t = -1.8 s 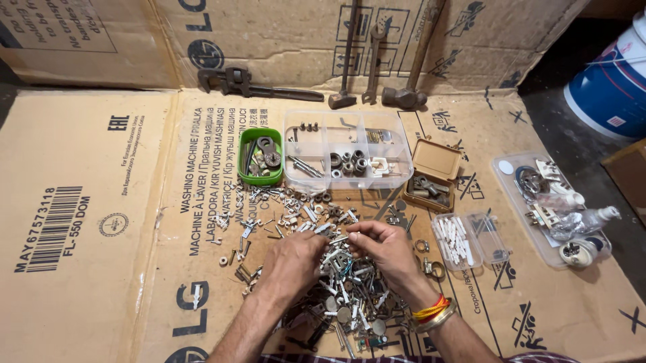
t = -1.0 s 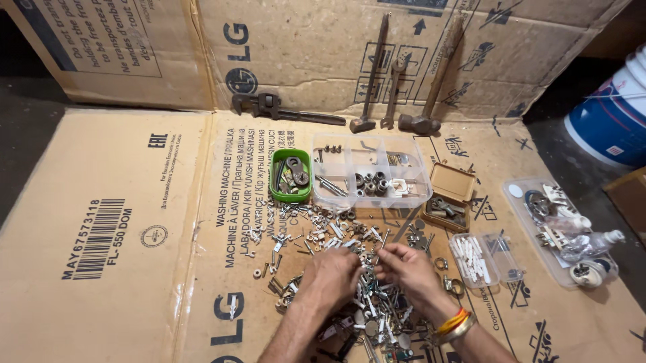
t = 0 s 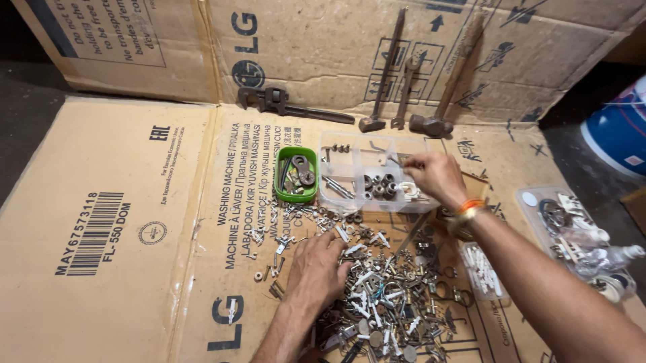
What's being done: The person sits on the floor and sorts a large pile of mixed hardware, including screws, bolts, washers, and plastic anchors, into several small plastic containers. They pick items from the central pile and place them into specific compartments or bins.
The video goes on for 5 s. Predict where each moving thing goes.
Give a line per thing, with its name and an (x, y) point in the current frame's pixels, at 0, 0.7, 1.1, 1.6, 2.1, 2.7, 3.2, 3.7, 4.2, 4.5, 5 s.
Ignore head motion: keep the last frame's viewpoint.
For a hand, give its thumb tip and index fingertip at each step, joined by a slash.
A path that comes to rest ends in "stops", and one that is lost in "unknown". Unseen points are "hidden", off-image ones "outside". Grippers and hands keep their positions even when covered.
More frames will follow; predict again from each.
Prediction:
short dark bolt: hidden hidden hidden hidden hidden hidden (440, 279) (361, 152) (357, 154) stops
left hand: (348, 267)/(343, 248) (347, 264)/(339, 244) (334, 255)/(332, 235) (318, 254)/(318, 238) (390, 332)/(394, 321) (359, 320)/(355, 283) (354, 301)/(352, 267) (361, 300)/(352, 271) (357, 290)/(353, 272) (359, 292)/(353, 263) (353, 292)/(350, 252)
right hand: (409, 172)/(406, 170) (386, 162)/(377, 165) (390, 165)/(375, 167) (443, 289)/(438, 273) (422, 302)/(421, 297) (428, 296)/(423, 287) (443, 282)/(439, 276) (363, 152)/(360, 148) (356, 153)/(362, 144) (421, 189)/(423, 185) (442, 283)/(440, 277)

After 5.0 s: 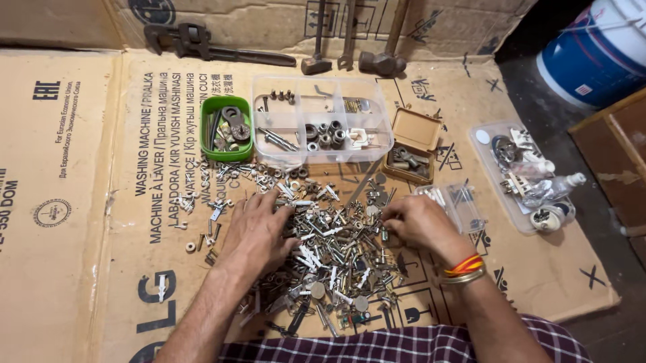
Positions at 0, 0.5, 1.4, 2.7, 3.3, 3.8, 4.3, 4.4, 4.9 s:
short dark bolt: hidden (379, 231) (289, 92) hidden hidden hidden hidden hidden hidden
left hand: (295, 245)/(291, 204) (295, 240)/(286, 207) (300, 234)/(288, 201) (291, 234)/(284, 204) stops
right hand: (389, 224)/(387, 218) (380, 239)/(381, 236) (295, 87)/(291, 80) (383, 215)/(380, 207) (358, 241)/(355, 238) (387, 199)/(385, 191) (399, 200)/(393, 194) (390, 203)/(385, 196) (392, 210)/(392, 206)

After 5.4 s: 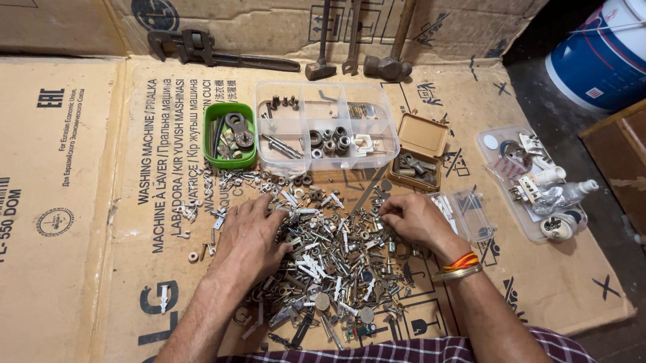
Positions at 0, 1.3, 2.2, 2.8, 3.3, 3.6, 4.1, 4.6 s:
small metal bolt: (381, 217) (272, 103) hidden hidden hidden hidden hidden hidden
small metal bolt: hidden hidden hidden hidden hidden (363, 232) (373, 218) (298, 98)
right hand: (389, 216)/(384, 211) (273, 96)/(276, 97) (370, 187)/(365, 183) (378, 240)/(372, 236) (377, 235)/(366, 233) (375, 232)/(363, 231) (375, 222)/(374, 215) (305, 100)/(303, 94)

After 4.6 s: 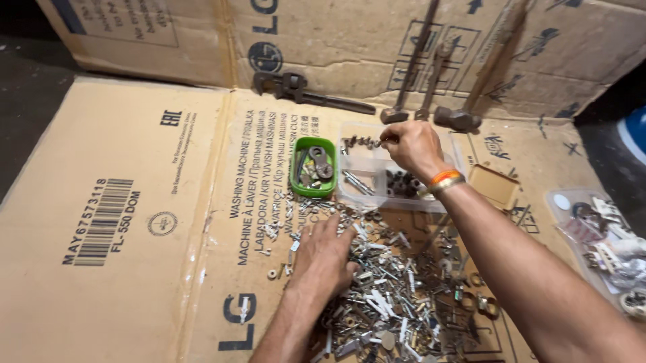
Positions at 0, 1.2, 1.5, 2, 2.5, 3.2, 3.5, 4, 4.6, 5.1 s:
small grey metal fastener: hidden hidden hidden hidden hidden hidden (409, 266) (500, 219) hidden hidden
left hand: (356, 271)/(350, 231) (356, 264)/(349, 228) (355, 266)/(351, 226) (337, 265)/(333, 230) (325, 255)/(319, 223) (328, 258)/(317, 231) (334, 259)/(329, 227) (338, 258)/(332, 228) (314, 250)/(312, 224) (313, 311)/(300, 286)
right hand: (386, 145)/(384, 139) (369, 137)/(372, 127) (412, 147)/(411, 144) (442, 264)/(438, 258) (382, 335)/(381, 313) (368, 316)/(376, 310) (420, 266)/(412, 267) (508, 230)/(507, 219) (424, 295)/(417, 288) (386, 334)/(371, 328)

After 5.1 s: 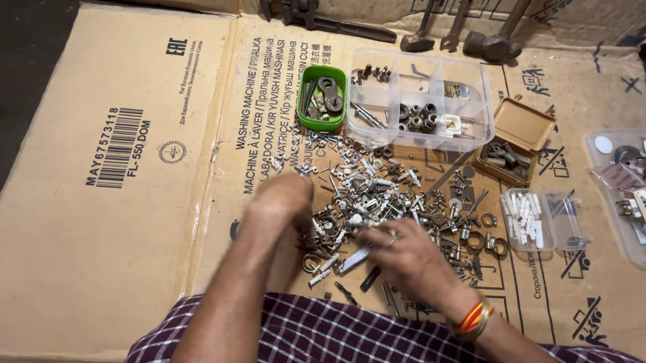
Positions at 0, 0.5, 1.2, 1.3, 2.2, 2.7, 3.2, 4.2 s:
small dark screw: hidden hidden hidden (462, 237) (436, 105) (370, 71) hidden hidden
left hand: (307, 234)/(297, 212) (310, 193)/(314, 196) (388, 267)/(432, 262) (383, 261)/(413, 254) (382, 240)/(396, 237) (397, 230)/(400, 230) (375, 202)/(392, 201) (366, 275)/(375, 214)
right hand: (375, 258)/(361, 252) (446, 229)/(448, 214) (481, 238)/(479, 229) (467, 243)/(465, 239) (443, 111)/(443, 104) (376, 71)/(373, 67) (441, 129)/(439, 122) (435, 211)/(426, 201)

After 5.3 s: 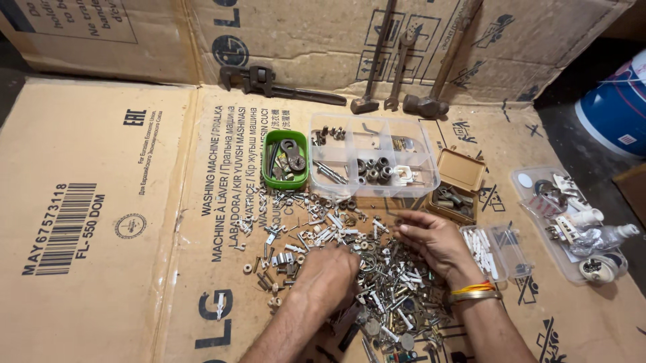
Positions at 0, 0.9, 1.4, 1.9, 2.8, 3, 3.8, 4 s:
steel nut: (399, 224) (380, 156) (373, 162) (374, 161) hidden hidden hidden hidden
dark round nut: hidden hidden hidden hidden hidden hidden (364, 207) (397, 176)
right hand: (405, 225)/(399, 214) (380, 157)/(382, 149) (370, 162)/(378, 156) (374, 164)/(377, 156) (373, 240)/(370, 233) (372, 236)/(370, 233) (365, 211)/(363, 200) (397, 188)/(392, 176)

